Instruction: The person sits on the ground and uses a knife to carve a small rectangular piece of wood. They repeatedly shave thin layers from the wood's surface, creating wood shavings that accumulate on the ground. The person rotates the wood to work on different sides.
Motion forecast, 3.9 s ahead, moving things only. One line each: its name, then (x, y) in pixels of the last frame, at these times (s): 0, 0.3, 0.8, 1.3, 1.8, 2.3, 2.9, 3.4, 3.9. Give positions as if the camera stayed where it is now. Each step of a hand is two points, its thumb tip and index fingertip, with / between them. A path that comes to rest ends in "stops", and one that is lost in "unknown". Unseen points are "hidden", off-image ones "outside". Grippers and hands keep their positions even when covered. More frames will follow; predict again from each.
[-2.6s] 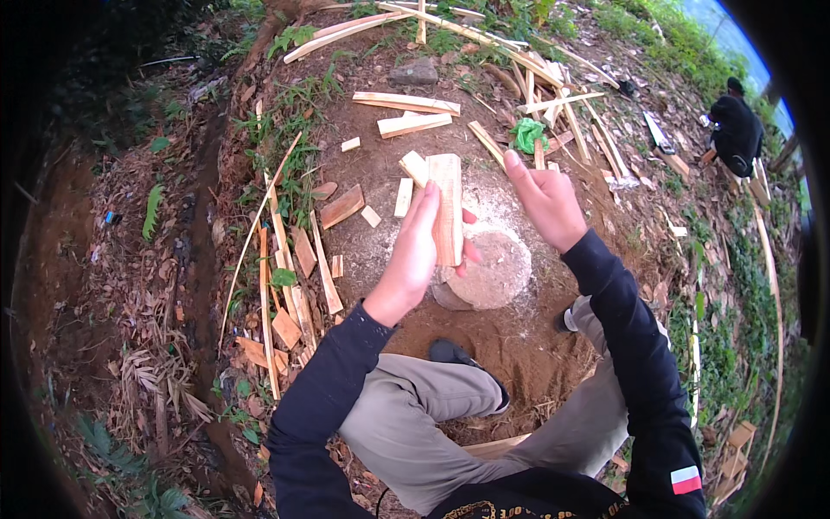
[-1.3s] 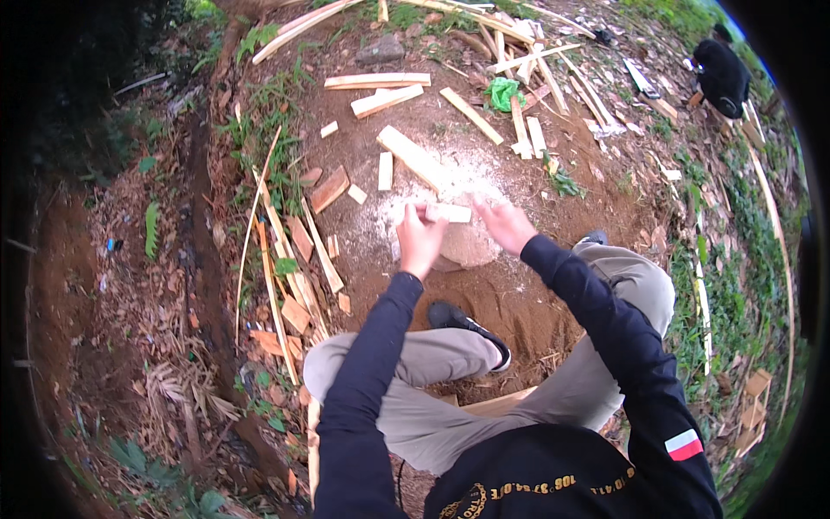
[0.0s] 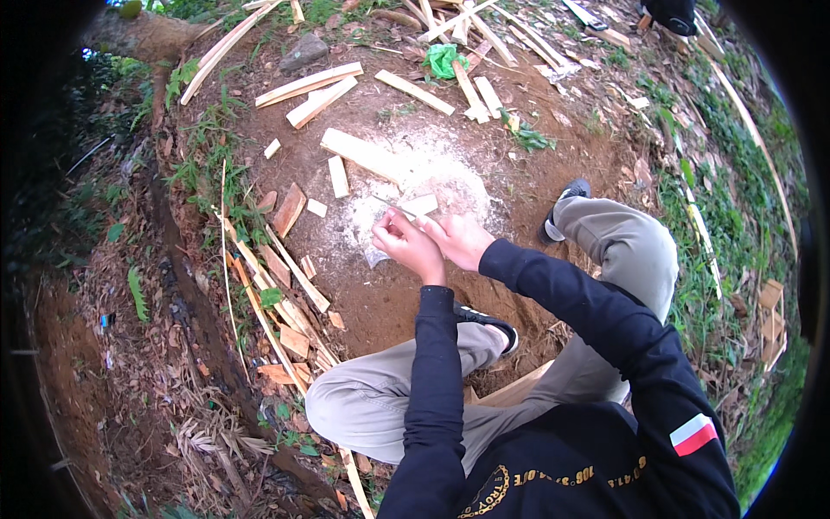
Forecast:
knife with a narrow dark blade: (407, 214) (410, 211) (412, 208) (426, 196) (413, 216) (418, 212) (415, 212) (413, 213) (425, 204)
right hand: (429, 237)/(419, 222) (429, 233)/(421, 221) (429, 231)/(423, 224) (439, 211)/(440, 211) (430, 230)/(429, 224) (429, 216)/(438, 233) (425, 226)/(439, 235) (433, 240)/(432, 229) (442, 214)/(441, 227)

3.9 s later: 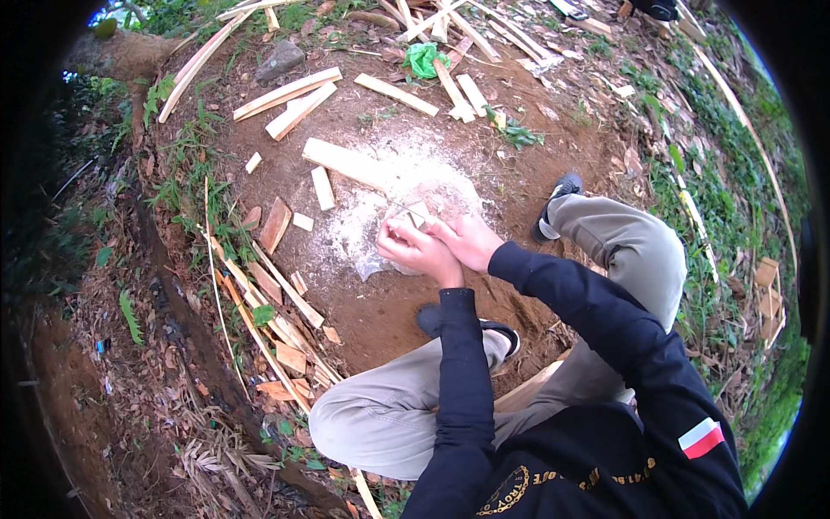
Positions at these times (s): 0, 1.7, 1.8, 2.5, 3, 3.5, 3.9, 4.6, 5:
knife with a narrow dark blade: (415, 214) (398, 229) (397, 233) (399, 228) (411, 217) (408, 225) (418, 214) (395, 231) (417, 214)
left hand: (393, 223)/(391, 223) (381, 234)/(384, 232) (382, 235)/(386, 233) (383, 238)/(387, 236) (389, 230)/(391, 229) (381, 241)/(378, 239) (385, 233)/(393, 230) (380, 239)/(384, 235) (386, 234)/(390, 229)
right hand: (433, 224)/(432, 236) (420, 241)/(437, 254) (420, 244)/(441, 255) (425, 255)/(420, 242) (434, 235)/(429, 237) (429, 250)/(425, 242) (436, 239)/(429, 232) (425, 255)/(415, 244) (441, 240)/(430, 228)

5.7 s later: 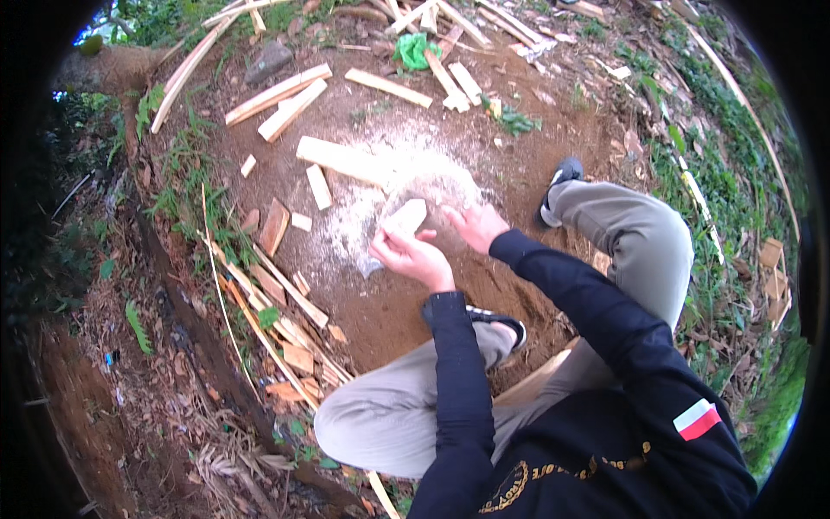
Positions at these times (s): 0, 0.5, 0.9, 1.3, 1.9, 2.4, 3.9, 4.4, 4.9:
knife with a narrow dark blade: (432, 202) (392, 230) (414, 205) (398, 219) (397, 224) (429, 200) (441, 199) (431, 198) (437, 195)
left hand: (382, 232)/(388, 227) (375, 237)/(380, 234) (389, 219)/(385, 217) (379, 230)/(381, 225) (369, 237)/(373, 231) (383, 229)/(387, 227) (411, 224)/(405, 226) (396, 227)/(397, 229) (395, 225)/(398, 230)
right hand: (444, 223)/(443, 215) (419, 248)/(424, 247) (434, 221)/(437, 220) (429, 240)/(420, 235) (419, 242)/(420, 241) (446, 219)/(453, 214) (451, 205)/(471, 228) (450, 201)/(477, 205) (456, 194)/(483, 193)

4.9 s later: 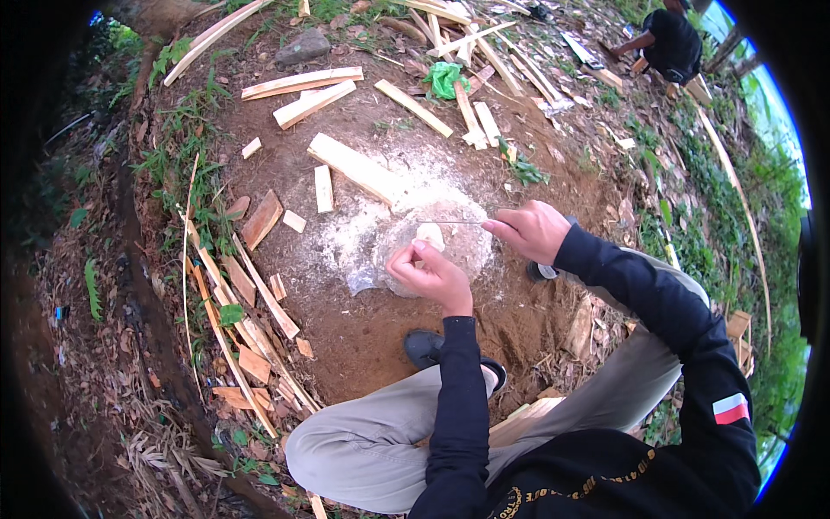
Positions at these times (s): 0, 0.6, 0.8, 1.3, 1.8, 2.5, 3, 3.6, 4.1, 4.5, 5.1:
knife with a narrow dark blade: (468, 223) (467, 214) (464, 210) (460, 214) (448, 236) (442, 223) (432, 229) (434, 232) (431, 227) (434, 246) (427, 238)
left hand: (417, 243)/(417, 249) (419, 244)/(420, 251) (414, 244)/(418, 250) (415, 248)/(416, 253) (417, 252)/(417, 254) (434, 253)/(431, 251) (409, 259)/(408, 247) (430, 255)/(455, 267) (407, 264)/(444, 272) (404, 269)/(440, 276) (402, 257)/(434, 266)
right hand: (490, 226)/(512, 232) (488, 218)/(510, 229) (487, 217)/(510, 227) (480, 220)/(505, 231) (468, 239)/(491, 246) (459, 230)/(479, 232) (448, 231)/(473, 238) (453, 235)/(478, 239) (448, 232)/(474, 234) (450, 239)/(475, 239) (446, 234)/(471, 235)

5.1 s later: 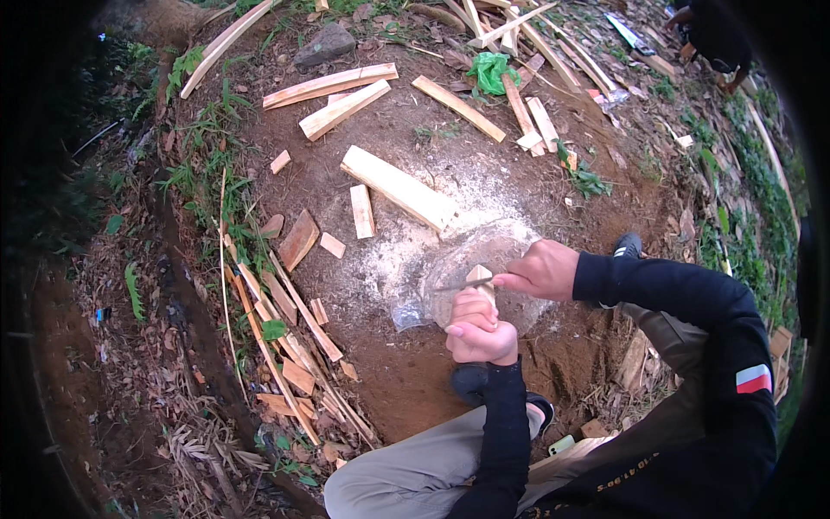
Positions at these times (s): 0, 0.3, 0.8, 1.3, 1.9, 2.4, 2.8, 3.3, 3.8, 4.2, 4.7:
knife with a narrow dark blade: (479, 282) (481, 273) (481, 273) (477, 284) (480, 278) (474, 293) (475, 295) (478, 267) (475, 293) (482, 238) (479, 262)
left hand: (449, 326)/(486, 328) (451, 328)/(488, 329) (452, 329)/(490, 331) (450, 332)/(487, 335) (452, 332)/(490, 334) (464, 334)/(499, 335) (459, 334)/(495, 337) (466, 333)/(499, 334) (458, 339)/(495, 339) (456, 337)/(493, 336) (438, 341)/(482, 337)
right hand: (500, 280)/(528, 277) (501, 281)/(530, 276) (503, 279)/(532, 275) (500, 286)/(526, 281) (500, 288)/(528, 288) (497, 289)/(525, 284) (497, 290)/(527, 283) (500, 283)/(522, 280) (500, 289)/(527, 286) (503, 243)/(536, 251) (499, 261)/(541, 279)

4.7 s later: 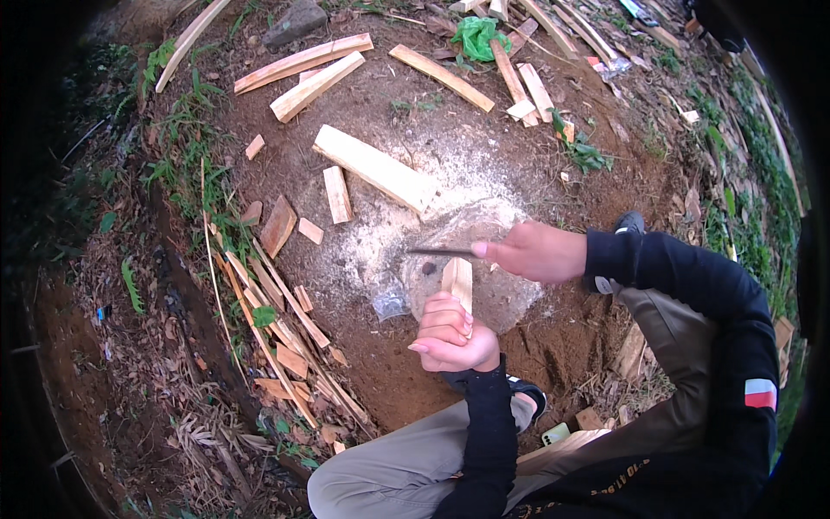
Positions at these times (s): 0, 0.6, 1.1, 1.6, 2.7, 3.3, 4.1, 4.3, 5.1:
small rectangular wood block: (458, 288) (444, 298) (450, 297) (440, 311) (421, 343) (438, 304) (459, 312) (451, 307) (473, 323)
knife with a narrow dark blade: (458, 253) (447, 281) (458, 256) (506, 228) (493, 274) (498, 239) (508, 235) (488, 230) (483, 305)
left hand: (408, 348)/(459, 340) (378, 337)/(425, 338) (399, 316)/(443, 320) (344, 292)/(379, 321) (389, 341)/(410, 307) (371, 324)/(415, 301) (397, 324)/(430, 336) (412, 335)/(448, 337) (469, 346)/(477, 359)
right hand: (480, 253)/(529, 272) (472, 284)/(507, 276) (485, 276)/(491, 260) (497, 254)/(514, 256) (460, 314)/(484, 319) (469, 274)/(494, 262) (475, 269)/(507, 264) (461, 265)/(495, 263) (505, 315)/(534, 306)

